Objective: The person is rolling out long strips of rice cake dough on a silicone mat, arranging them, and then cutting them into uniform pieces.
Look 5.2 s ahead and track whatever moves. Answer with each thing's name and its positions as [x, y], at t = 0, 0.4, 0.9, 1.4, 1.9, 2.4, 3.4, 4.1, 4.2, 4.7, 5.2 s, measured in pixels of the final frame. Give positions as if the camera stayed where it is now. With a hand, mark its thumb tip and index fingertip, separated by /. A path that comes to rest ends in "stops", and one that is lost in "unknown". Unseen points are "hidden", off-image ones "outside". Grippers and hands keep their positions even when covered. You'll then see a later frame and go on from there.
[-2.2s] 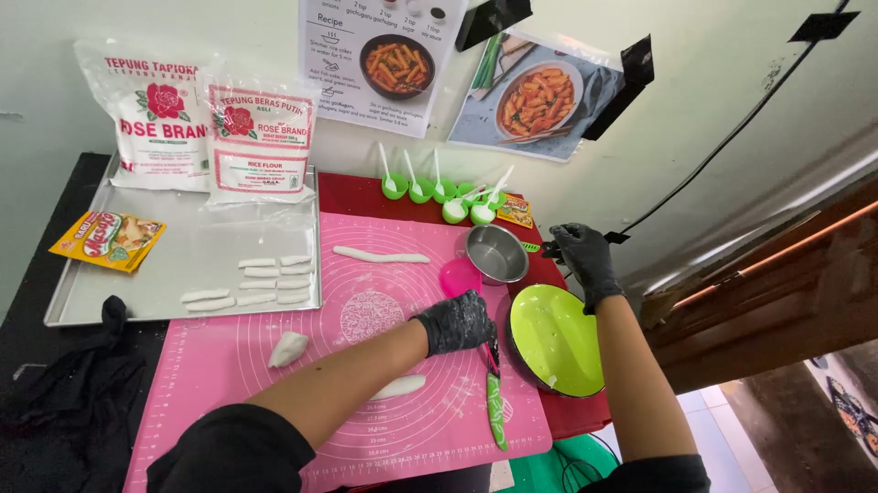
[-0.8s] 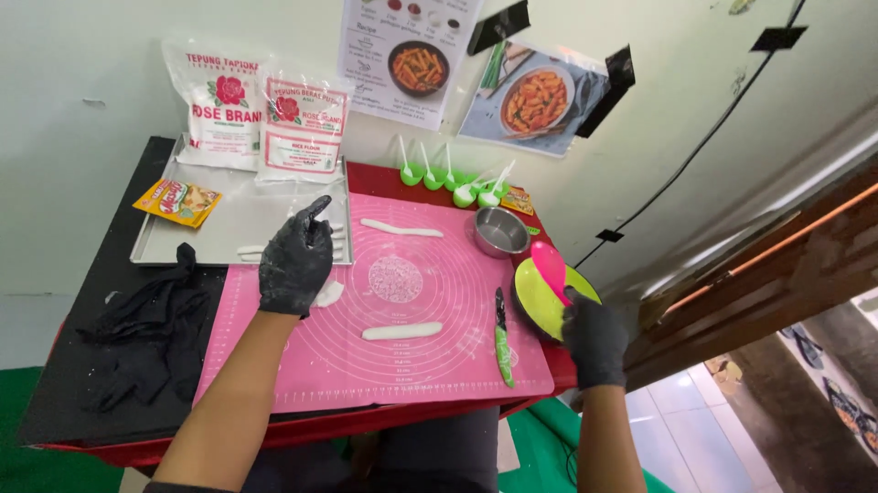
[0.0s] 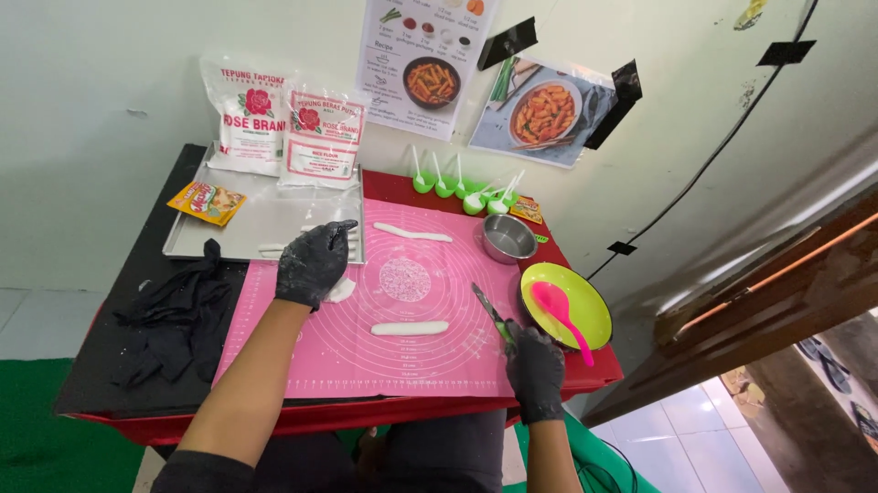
long white dough strip: [410, 327] [415, 321] [421, 314] [416, 297] [409, 281] [403, 289] [412, 311] [413, 297] [413, 298] [416, 325] [431, 324]
left hand: [341, 233]/[350, 225] [350, 226]/[345, 233] [351, 228]/[348, 230] [350, 227]/[345, 230] [351, 230]/[348, 230] [347, 227]/[344, 228] [339, 222]/[329, 208] [337, 223]/[331, 195] [337, 222]/[331, 194] [308, 207]/[303, 181] [304, 210]/[302, 191]
right hand: [511, 343]/[511, 320] [382, 322]/[378, 288] [362, 275]/[375, 249] [421, 242]/[423, 224] [394, 243]/[401, 213] [388, 267]/[387, 231] [402, 291]/[412, 249] [406, 258]/[406, 228] [405, 271]/[404, 240] [426, 320]/[414, 292] [352, 282]/[368, 240]

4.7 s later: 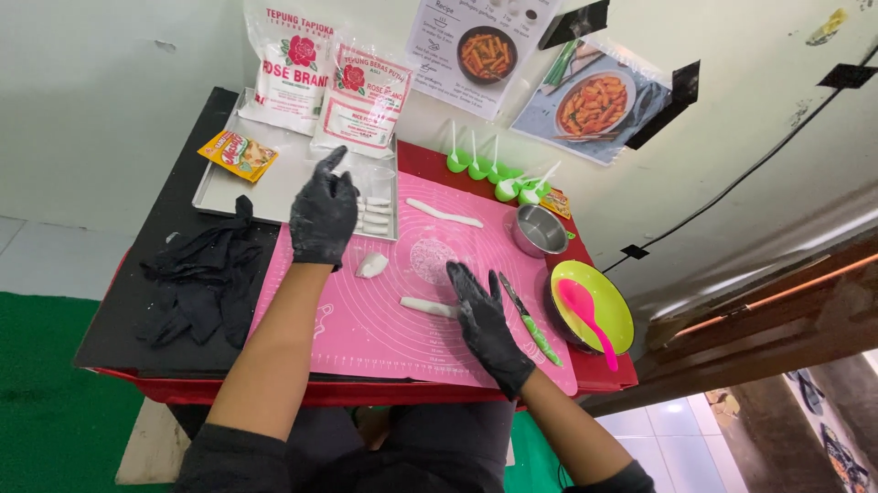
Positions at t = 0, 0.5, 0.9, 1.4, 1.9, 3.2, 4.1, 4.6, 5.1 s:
long white dough strip: [439, 310] [455, 310] [445, 287] [444, 312] [440, 313] [457, 286] [439, 289] [467, 279] [445, 277]
left hand: [346, 175]/[343, 146] [339, 177]/[339, 156] [339, 179]/[338, 157] [341, 178]/[342, 158] [365, 192]/[373, 179] [492, 268]/[486, 230] [508, 330]/[498, 282] [515, 249]/[515, 211] [435, 274]/[435, 236]
right hand: [453, 307]/[443, 277] [381, 259]/[402, 217] [403, 222]/[419, 202] [407, 277]/[403, 245] [533, 313]/[533, 283] [531, 305]/[540, 280] [530, 310]/[534, 282] [515, 313]/[520, 285] [450, 317]/[457, 279]

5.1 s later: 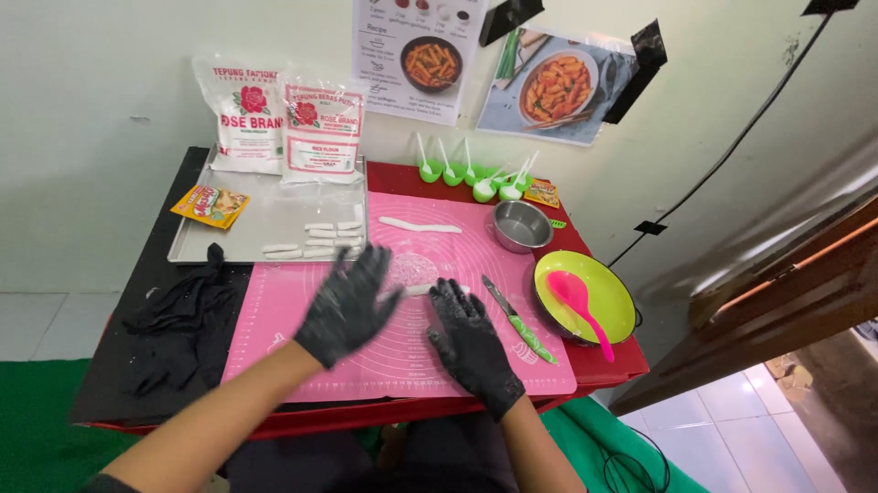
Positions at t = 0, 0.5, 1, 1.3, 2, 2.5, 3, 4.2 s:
left hand: [401, 290]/[393, 252] [434, 330]/[410, 279] [426, 316]/[412, 270] [424, 367]/[411, 316] [445, 326]/[417, 272] [430, 316]/[421, 268] [420, 398]/[390, 334] [450, 340]/[437, 289]
right hand: [427, 329]/[430, 290] [426, 311]/[435, 271] [429, 305]/[431, 268] [453, 351]/[449, 315] [433, 305]/[438, 269] [432, 297]/[436, 262] [480, 362]/[478, 317] [451, 325]/[442, 288]

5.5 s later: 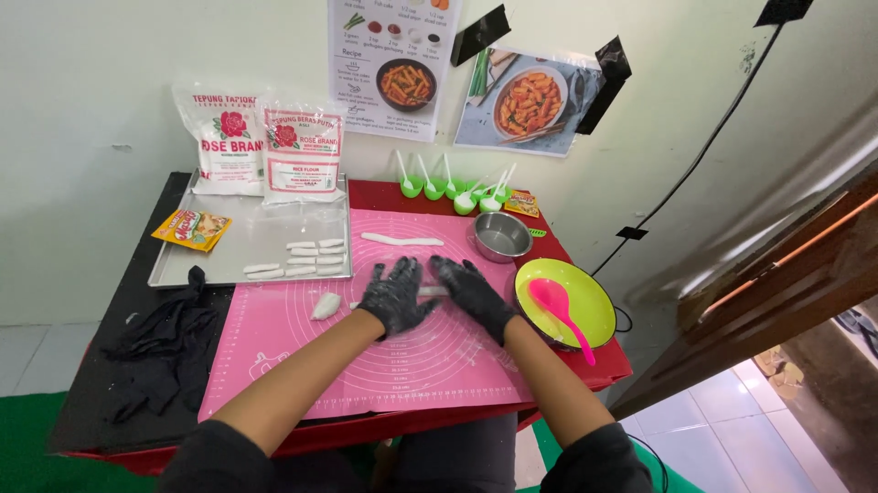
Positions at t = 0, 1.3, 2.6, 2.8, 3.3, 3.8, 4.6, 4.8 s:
long white dough strip: [428, 290] [399, 277] [416, 302] [416, 311] [410, 310] [399, 300] [420, 287] [416, 284]
left hand: [438, 303]/[420, 265] [348, 288]/[349, 267] [403, 309]/[407, 290] [390, 303]/[395, 290] [314, 302]/[319, 272] [319, 297]/[321, 267] [413, 298]/[394, 258] [422, 327]/[410, 285]
right hand: [439, 283]/[430, 262] [420, 274]/[419, 251] [451, 306]/[430, 285] [464, 312]/[451, 299] [344, 349]/[340, 308] [398, 289]/[400, 259] [442, 281]/[444, 250] [427, 321]/[422, 282]

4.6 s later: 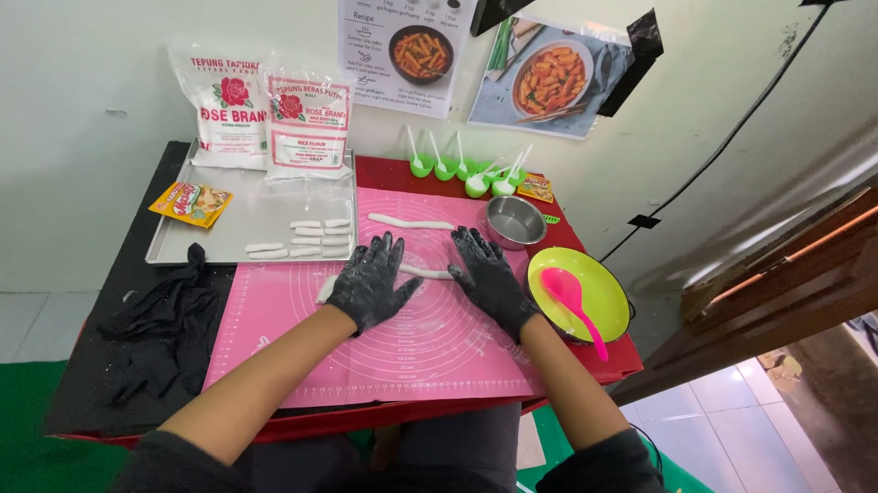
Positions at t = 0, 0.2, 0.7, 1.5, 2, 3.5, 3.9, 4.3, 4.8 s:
long white dough strip: [427, 274] [423, 271] [422, 259] [417, 259] [419, 258] [416, 253] stops
left hand: [419, 285]/[400, 242] [428, 316]/[416, 271] [411, 267]/[403, 232] [411, 290]/[410, 258] [410, 290]/[410, 257] [432, 303]/[400, 263] [434, 287]/[399, 249] [442, 290]/[404, 255] [431, 268]/[397, 232]
right hand: [450, 268]/[452, 235] [433, 309]/[429, 268] [440, 260]/[443, 230] [436, 261]/[419, 250] [438, 262]/[419, 249] [451, 283]/[450, 254] [473, 238]/[466, 219] [426, 270]/[422, 242] [437, 239]/[436, 213]

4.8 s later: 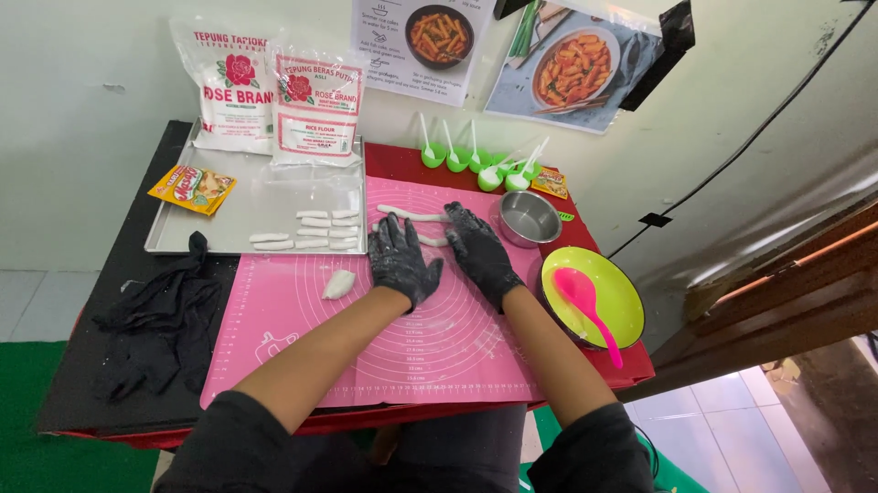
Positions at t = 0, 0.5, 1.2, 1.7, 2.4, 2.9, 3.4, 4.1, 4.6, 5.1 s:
long white dough strip: [429, 241] [429, 236] [414, 231] [423, 229] [431, 230] stops
left hand: [441, 262]/[407, 223] [463, 282]/[437, 242] [394, 253]/[386, 213] [398, 261]/[382, 223] [429, 263]/[399, 228] [441, 257]/[413, 225] [408, 237]/[377, 201] [334, 264]/[328, 277] [347, 293]/[329, 257] [345, 277]/[337, 270]
right hand: [448, 231]/[448, 205] [457, 275]/[443, 238] [427, 262]/[422, 228] [475, 205]/[473, 195] [462, 247]/[466, 220] [444, 254]/[447, 223] [534, 260]/[542, 234] [495, 326]/[487, 291] [488, 322]/[469, 307] [485, 323]/[465, 311]

